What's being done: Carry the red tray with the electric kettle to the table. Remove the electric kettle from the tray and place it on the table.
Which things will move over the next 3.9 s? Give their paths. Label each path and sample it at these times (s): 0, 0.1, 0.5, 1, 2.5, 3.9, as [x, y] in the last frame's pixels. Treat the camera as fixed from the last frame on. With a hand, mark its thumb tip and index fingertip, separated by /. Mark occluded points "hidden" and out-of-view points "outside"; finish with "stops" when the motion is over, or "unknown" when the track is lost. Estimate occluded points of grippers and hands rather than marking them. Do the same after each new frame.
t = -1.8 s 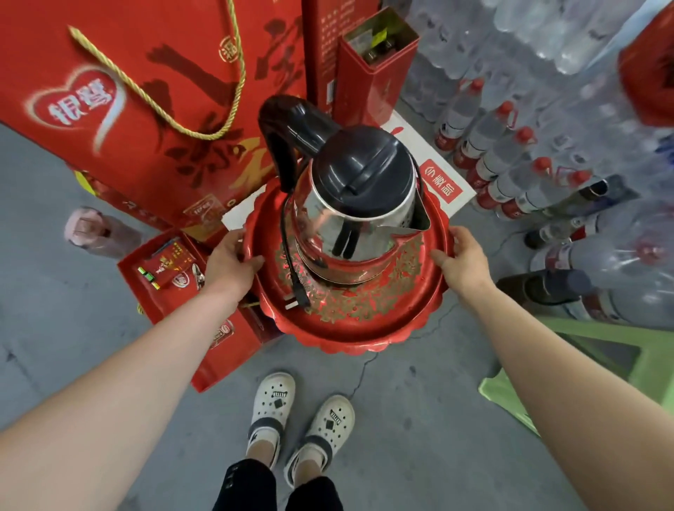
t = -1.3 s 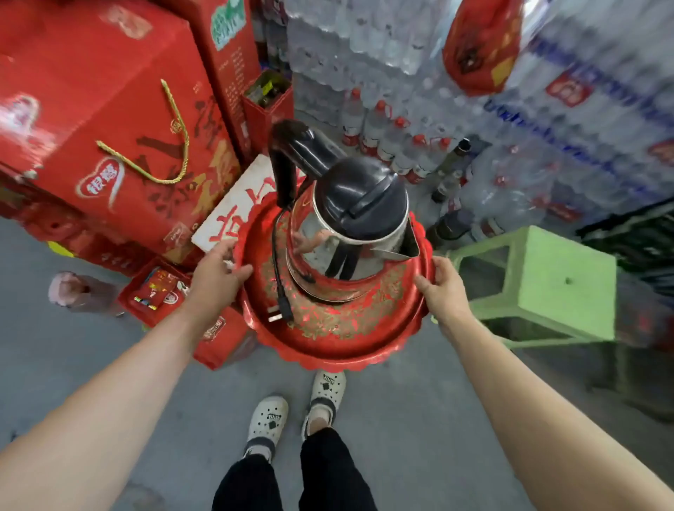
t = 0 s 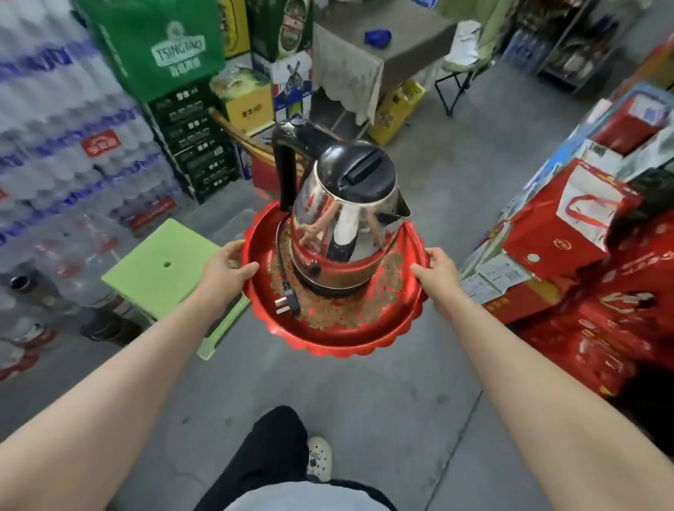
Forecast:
red round scalloped tray: [335, 274] [355, 249] [405, 171] [452, 105] [475, 7] [401, 10]
steel electric kettle with black handle: [343, 211] [366, 188] [425, 118] [470, 60] outside outside
left hand: [255, 267]/[250, 246] [282, 233]/[277, 213] [350, 142]/[346, 130] [411, 76]/[410, 68] outside [397, 11]/[389, 13]
right hand: [412, 269]/[414, 257] [427, 249]/[432, 239] [467, 178]/[474, 172] [504, 107]/[509, 107] outside outside

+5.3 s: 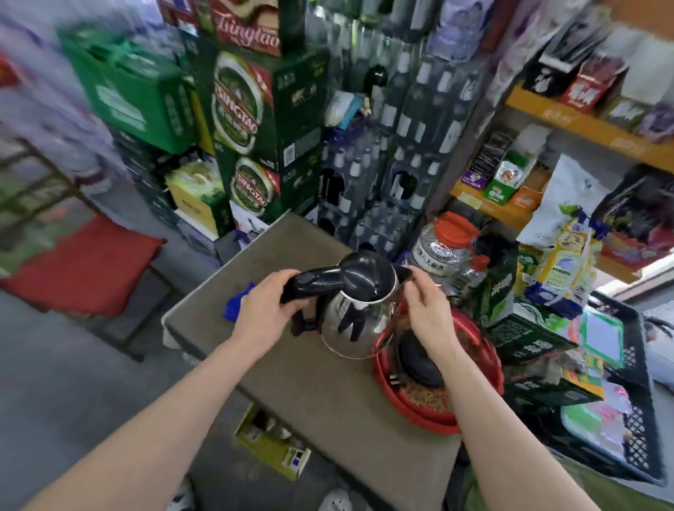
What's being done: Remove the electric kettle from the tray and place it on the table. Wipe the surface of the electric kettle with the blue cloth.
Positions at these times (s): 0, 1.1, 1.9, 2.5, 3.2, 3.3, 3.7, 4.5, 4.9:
steel electric kettle with black handle: [356, 303] [207, 184] [265, 202] [263, 205] [263, 205] [263, 205] [263, 205] [265, 231] [261, 253]
blue cloth: [237, 305] [237, 305] [237, 305] [250, 298] [224, 244] [219, 234] [239, 213] [272, 245] [277, 239]
left hand: [306, 301]/[302, 275] [206, 203]/[214, 186] [283, 218]/[298, 214] [258, 231]/[272, 229] [224, 240]/[236, 243] [229, 232]/[230, 227] [254, 212]/[262, 215] [276, 220]/[286, 214] [297, 222]/[301, 228]
right hand: [411, 283]/[402, 267] [282, 233]/[276, 216] [299, 275]/[313, 273] [250, 303]/[255, 308] [230, 267]/[235, 255] [230, 256]/[248, 246] [259, 244]/[262, 269] [260, 251]/[275, 252] [272, 243]/[293, 249]

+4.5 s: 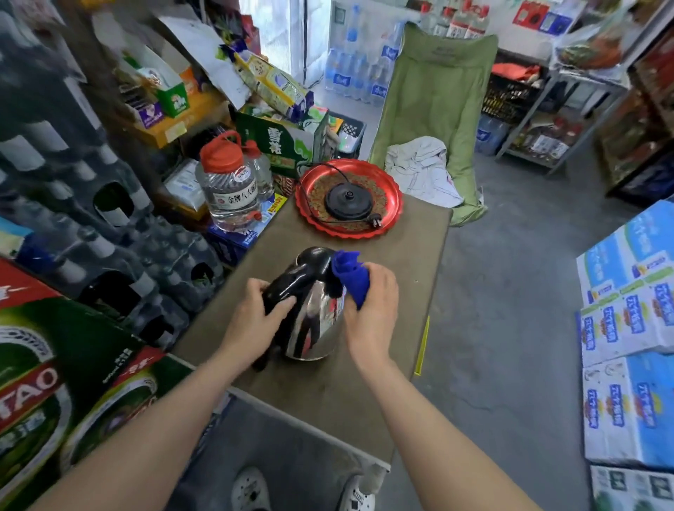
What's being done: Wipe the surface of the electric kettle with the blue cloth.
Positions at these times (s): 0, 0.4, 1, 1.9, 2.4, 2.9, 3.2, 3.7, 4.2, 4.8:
steel electric kettle with black handle: [313, 306] [333, 314] [318, 393] [327, 442] [316, 425] [299, 419] [287, 409] [292, 413] [299, 454] [289, 422]
blue cloth: [352, 276] [336, 273] [318, 370] [339, 417] [314, 410] [305, 428] [294, 421] [320, 417] [327, 390] [314, 397]
left hand: [291, 296]/[271, 291] [304, 259]/[291, 269] [276, 342]/[259, 340] [265, 398]/[254, 387] [246, 389]/[243, 371] [224, 389]/[225, 384] [207, 381]/[218, 390] [203, 390]/[209, 395] [282, 419]/[258, 422] [288, 402]/[268, 364]
right hand: [351, 298]/[357, 274] [329, 294]/[336, 265] [311, 384]/[315, 354] [327, 420]/[339, 380] [298, 421]/[297, 390] [282, 445]/[280, 411] [283, 438]/[283, 411] [313, 428]/[319, 387] [310, 402]/[322, 374] [300, 409]/[311, 382]

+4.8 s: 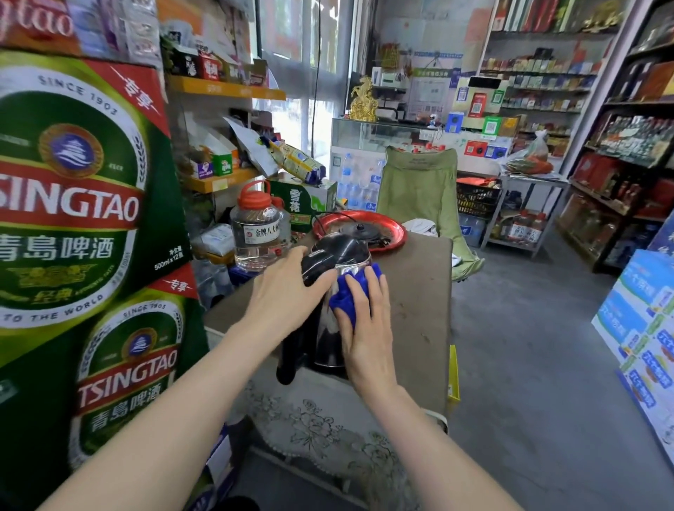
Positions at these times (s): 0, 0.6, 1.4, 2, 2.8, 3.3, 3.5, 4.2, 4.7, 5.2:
steel electric kettle with black handle: [331, 306] [341, 290] [343, 286] [345, 292] [356, 279] [358, 280] [361, 270] [361, 285] [364, 302] [356, 328]
blue cloth: [353, 292] [374, 261] [380, 260] [359, 257] [372, 269] [394, 244] [358, 246] [394, 295] [402, 253] [342, 279]
left hand: [331, 267]/[311, 246] [315, 261]/[306, 243] [310, 254]/[301, 240] [308, 247]/[301, 238] [293, 241]/[293, 248] [294, 240]/[294, 249] [301, 230]/[298, 242] [355, 238]/[336, 227] [352, 242]/[339, 238] [327, 240]/[311, 240]
right hand: [340, 307]/[350, 273] [373, 258]/[377, 238] [376, 255]/[375, 239] [341, 263]/[340, 238] [342, 280]/[342, 253] [393, 226]/[382, 228] [334, 265]/[330, 239] [394, 294]/[403, 259] [415, 229]/[404, 220] [369, 251]/[373, 235]

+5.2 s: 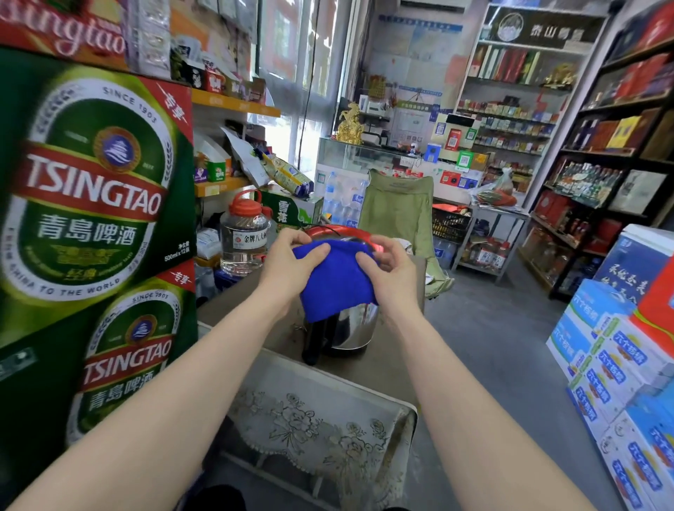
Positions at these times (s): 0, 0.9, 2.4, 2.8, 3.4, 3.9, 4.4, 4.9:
steel electric kettle with black handle: [345, 321] [343, 293] [346, 262] [347, 268] [339, 266] [342, 262] [364, 259] [347, 267]
blue cloth: [337, 278] [305, 262] [337, 255] [334, 236] [323, 266] [321, 295] [373, 219] [344, 236]
left hand: [327, 243]/[313, 242] [309, 248]/[296, 230] [369, 287]/[364, 239] [347, 238]/[328, 205] [362, 280]/[341, 239] [361, 310]/[336, 268] [386, 211]/[373, 181] [385, 250]/[365, 211]
right hand: [360, 256]/[365, 243] [363, 269]/[371, 269] [393, 213]/[390, 242] [389, 218]/[388, 246] [394, 219]/[391, 244] [407, 223]/[398, 240] [437, 220]/[429, 236] [422, 220]/[416, 245]

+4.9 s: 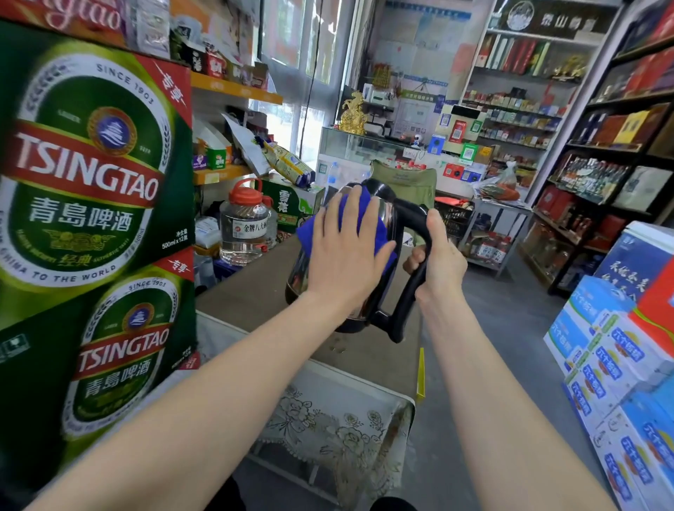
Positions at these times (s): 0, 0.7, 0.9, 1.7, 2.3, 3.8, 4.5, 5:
steel electric kettle with black handle: [348, 258] [335, 294] [335, 298] [350, 299] [354, 283] [352, 259] [356, 267] [367, 267]
blue cloth: [345, 227] [312, 303] [318, 310] [338, 283] [335, 288] [361, 236] [367, 231] hidden
left hand: [387, 241]/[368, 202] [310, 276]/[292, 257] [316, 287]/[295, 265] [355, 279]/[337, 246] [349, 284]/[329, 252] [396, 256]/[388, 209] [374, 196]/[360, 177] unknown
right hand: [426, 212]/[419, 237] [380, 254]/[380, 248] [384, 261]/[381, 254] [374, 254]/[385, 261] [389, 246]/[396, 244] [423, 228]/[420, 241] [422, 241]/[421, 245] [462, 243]/[439, 268]

